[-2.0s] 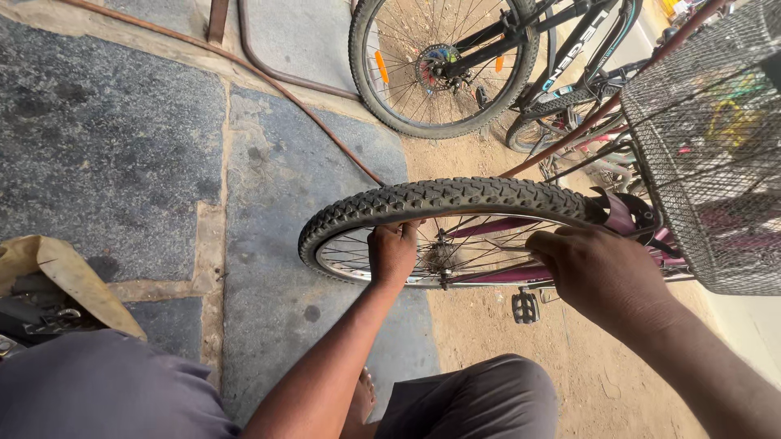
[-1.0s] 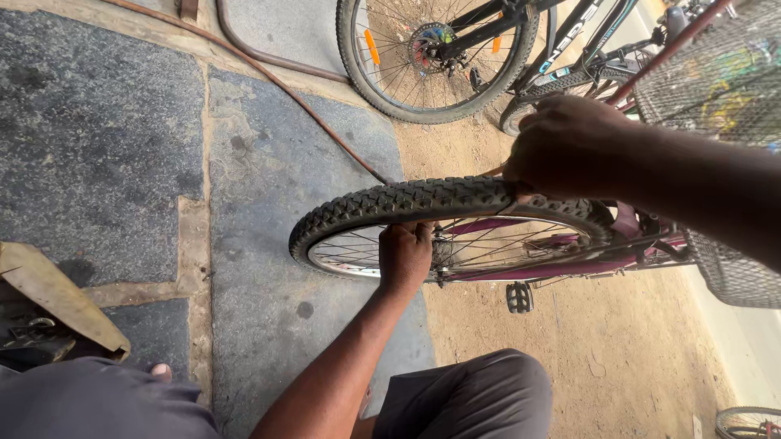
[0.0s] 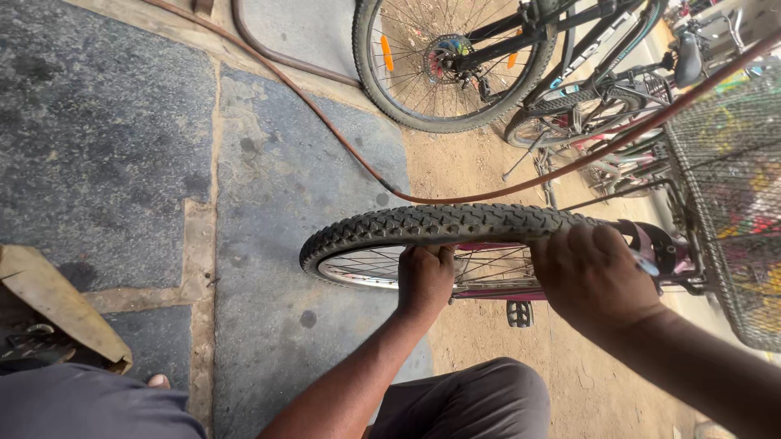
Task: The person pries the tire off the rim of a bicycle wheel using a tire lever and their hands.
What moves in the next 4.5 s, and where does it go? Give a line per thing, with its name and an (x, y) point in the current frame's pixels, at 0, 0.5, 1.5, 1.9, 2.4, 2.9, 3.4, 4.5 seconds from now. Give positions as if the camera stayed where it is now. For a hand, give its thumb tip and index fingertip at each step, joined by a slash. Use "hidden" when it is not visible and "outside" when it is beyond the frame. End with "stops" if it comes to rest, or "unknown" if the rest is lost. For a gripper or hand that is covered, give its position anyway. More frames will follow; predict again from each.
long silver tire lever: (643, 262) (603, 253) (535, 236) (520, 228) (535, 227) (534, 226) (545, 239) (420, 348)
right hand: (544, 250)/(553, 252) (584, 259)/(574, 235) (548, 227)/(546, 232) (537, 210)/(536, 210) (550, 211)/(552, 207) (547, 213)/(548, 214) (578, 231)/(577, 248) (421, 354)/(417, 365)

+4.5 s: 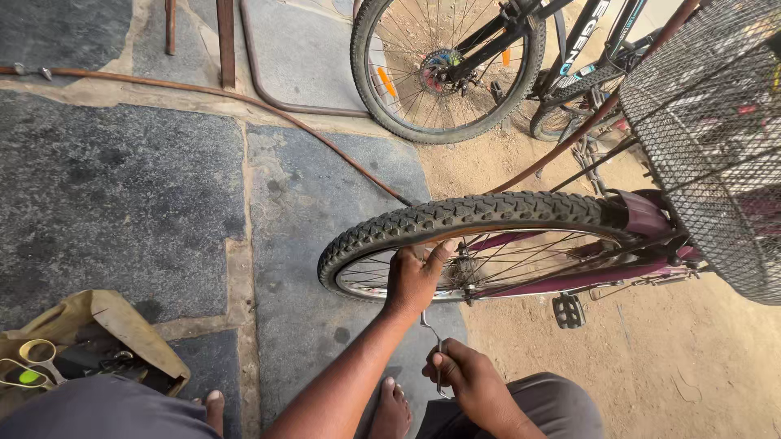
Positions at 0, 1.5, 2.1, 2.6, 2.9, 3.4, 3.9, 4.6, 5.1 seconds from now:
long silver tire lever: (437, 350) (357, 265) (369, 257) (367, 264) (349, 319) (366, 276) (372, 260) (356, 263) (366, 261)
short dark metal tire lever: (421, 255) (416, 272) (424, 282) (422, 264) (419, 275) stops
purple bicycle's front wheel with knobby tire: (470, 249) (494, 249) (488, 248) (486, 242) (493, 247) (507, 253) (503, 249) (507, 250) (496, 251)
left hand: (451, 245)/(438, 250) (340, 266)/(332, 265) (351, 264)/(335, 252) (366, 273)/(349, 290) (344, 339)/(334, 331) (347, 279)/(332, 285) (352, 261)/(332, 257) (321, 265)/(317, 262) (339, 254)/(320, 260)
right hand: (437, 355)/(437, 367) (419, 294)/(438, 240) (432, 297)/(433, 247) (429, 285)/(428, 235) (428, 290)/(425, 241) stops

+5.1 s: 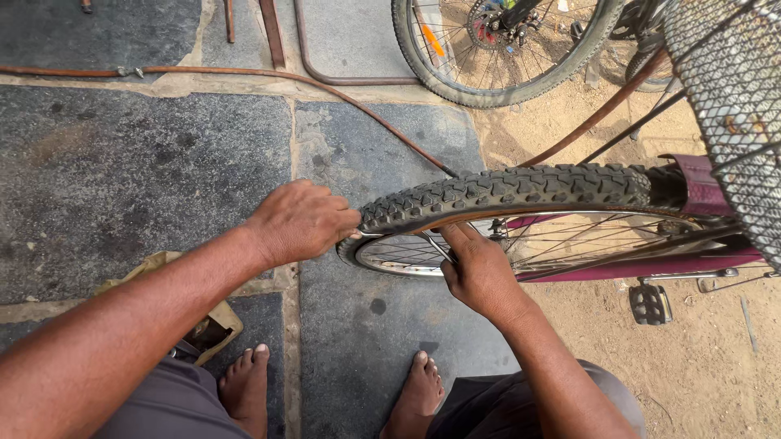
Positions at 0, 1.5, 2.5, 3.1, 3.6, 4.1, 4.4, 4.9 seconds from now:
long silver tire lever: (361, 233) (355, 206) (355, 206) (355, 206) (355, 206) (355, 207) (392, 207) (395, 214)
short dark metal tire lever: (439, 250) (367, 315) (414, 316) (449, 316) (463, 322) (462, 334) (451, 301) (463, 241)
purple bicycle's front wheel with knobby tire: (503, 224) (520, 235) (520, 235) (520, 235) (520, 235) (520, 235) (507, 219) (523, 219)
left hand: (348, 226)/(331, 231) (368, 322)/(358, 322) (427, 305)/(421, 300) (270, 316)/(262, 321) (392, 390)/(395, 357) (371, 267)/(369, 241) (371, 228)/(369, 209) (385, 225)/(378, 230)
right hand: (450, 263)/(439, 215) (348, 240)/(343, 222) (440, 277)/(427, 281) (468, 290)/(450, 296) (472, 302)/(457, 308) (455, 301)/(450, 307) (449, 304)/(448, 315) (462, 251)/(472, 221)

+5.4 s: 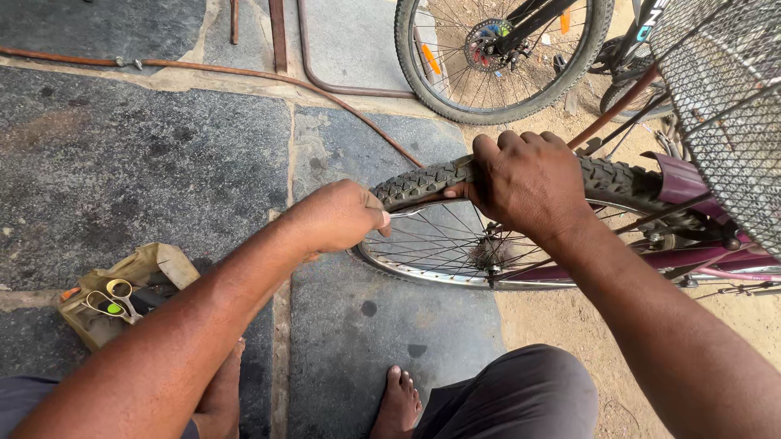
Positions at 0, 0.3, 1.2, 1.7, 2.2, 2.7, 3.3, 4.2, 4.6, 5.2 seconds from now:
long silver tire lever: (395, 215) (403, 209) (422, 202) (424, 203) (427, 222) (429, 243) (446, 265) (463, 295) hidden hidden
short dark metal tire lever: (465, 184) (463, 153) (457, 143) (462, 146) (467, 148) (497, 254) (525, 180) (498, 206) (504, 224) (517, 223)
left hand: (386, 220)/(384, 228) (391, 212)/(386, 222) (430, 210)/(430, 224) (431, 213)/(434, 224) (449, 207)/(454, 191) (452, 199)/(457, 196) (465, 212)/(469, 203) (476, 222)/(475, 220) (469, 208)/(465, 225) (468, 200)/(473, 199)
right hand: (448, 189)/(494, 162) (446, 186)/(496, 159) (434, 179)/(487, 145) (432, 174)/(487, 143) (470, 158)/(485, 144) (505, 260)/(505, 251) (542, 168)/(535, 172) (524, 231)/(516, 204) (521, 271)/(519, 231) (519, 240)/(524, 248)

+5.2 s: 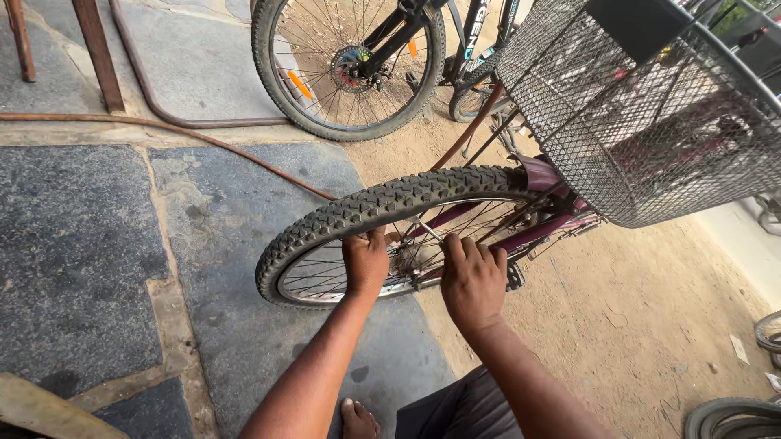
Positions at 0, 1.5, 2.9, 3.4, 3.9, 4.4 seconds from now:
long silver tire lever: hidden (387, 279) (391, 286) (391, 292) (400, 293) (401, 294)
short dark metal tire lever: (431, 232) (454, 190) (466, 195) (455, 200) (468, 205) (470, 211)
left hand: (379, 219)/(383, 217) (391, 227)/(401, 228) (389, 244)/(403, 233) (387, 250)/(403, 237) (399, 247)/(413, 243) (400, 247)/(411, 240)
right hand: (437, 247)/(442, 252) (461, 182)/(463, 163) (475, 174)/(486, 166) (460, 185)/(469, 174) (491, 180)/(515, 189) (486, 206)/(513, 209)

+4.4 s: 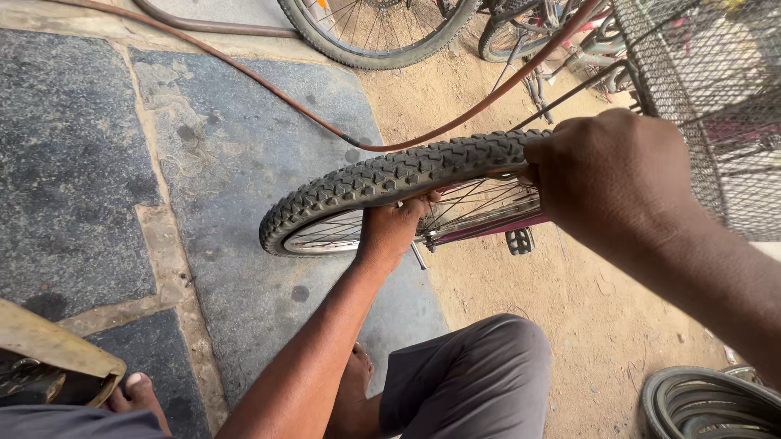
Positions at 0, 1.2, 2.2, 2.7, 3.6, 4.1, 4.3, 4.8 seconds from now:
long silver tire lever: (416, 252) (420, 254) (428, 248) (414, 232) (387, 216) (376, 216) (375, 218) (354, 242)
short dark metal tire lever: (515, 171) (493, 164) (503, 191) (489, 195) (456, 243) (495, 217) (499, 216) (558, 229)
left hand: (421, 201)/(435, 194) (421, 206)/(438, 199) (425, 195)/(440, 190) (409, 185)/(426, 180) (386, 181)/(402, 175) (375, 179)/(391, 172) (372, 180)/(389, 171) (352, 205)/(359, 195)
right hand: (538, 168)/(568, 175) (501, 145)/(515, 133) (522, 205)/(526, 200) (500, 221)/(509, 208) (464, 241)/(454, 260) (508, 203)/(516, 190) (514, 198)/(518, 184) (530, 226)/(524, 224)

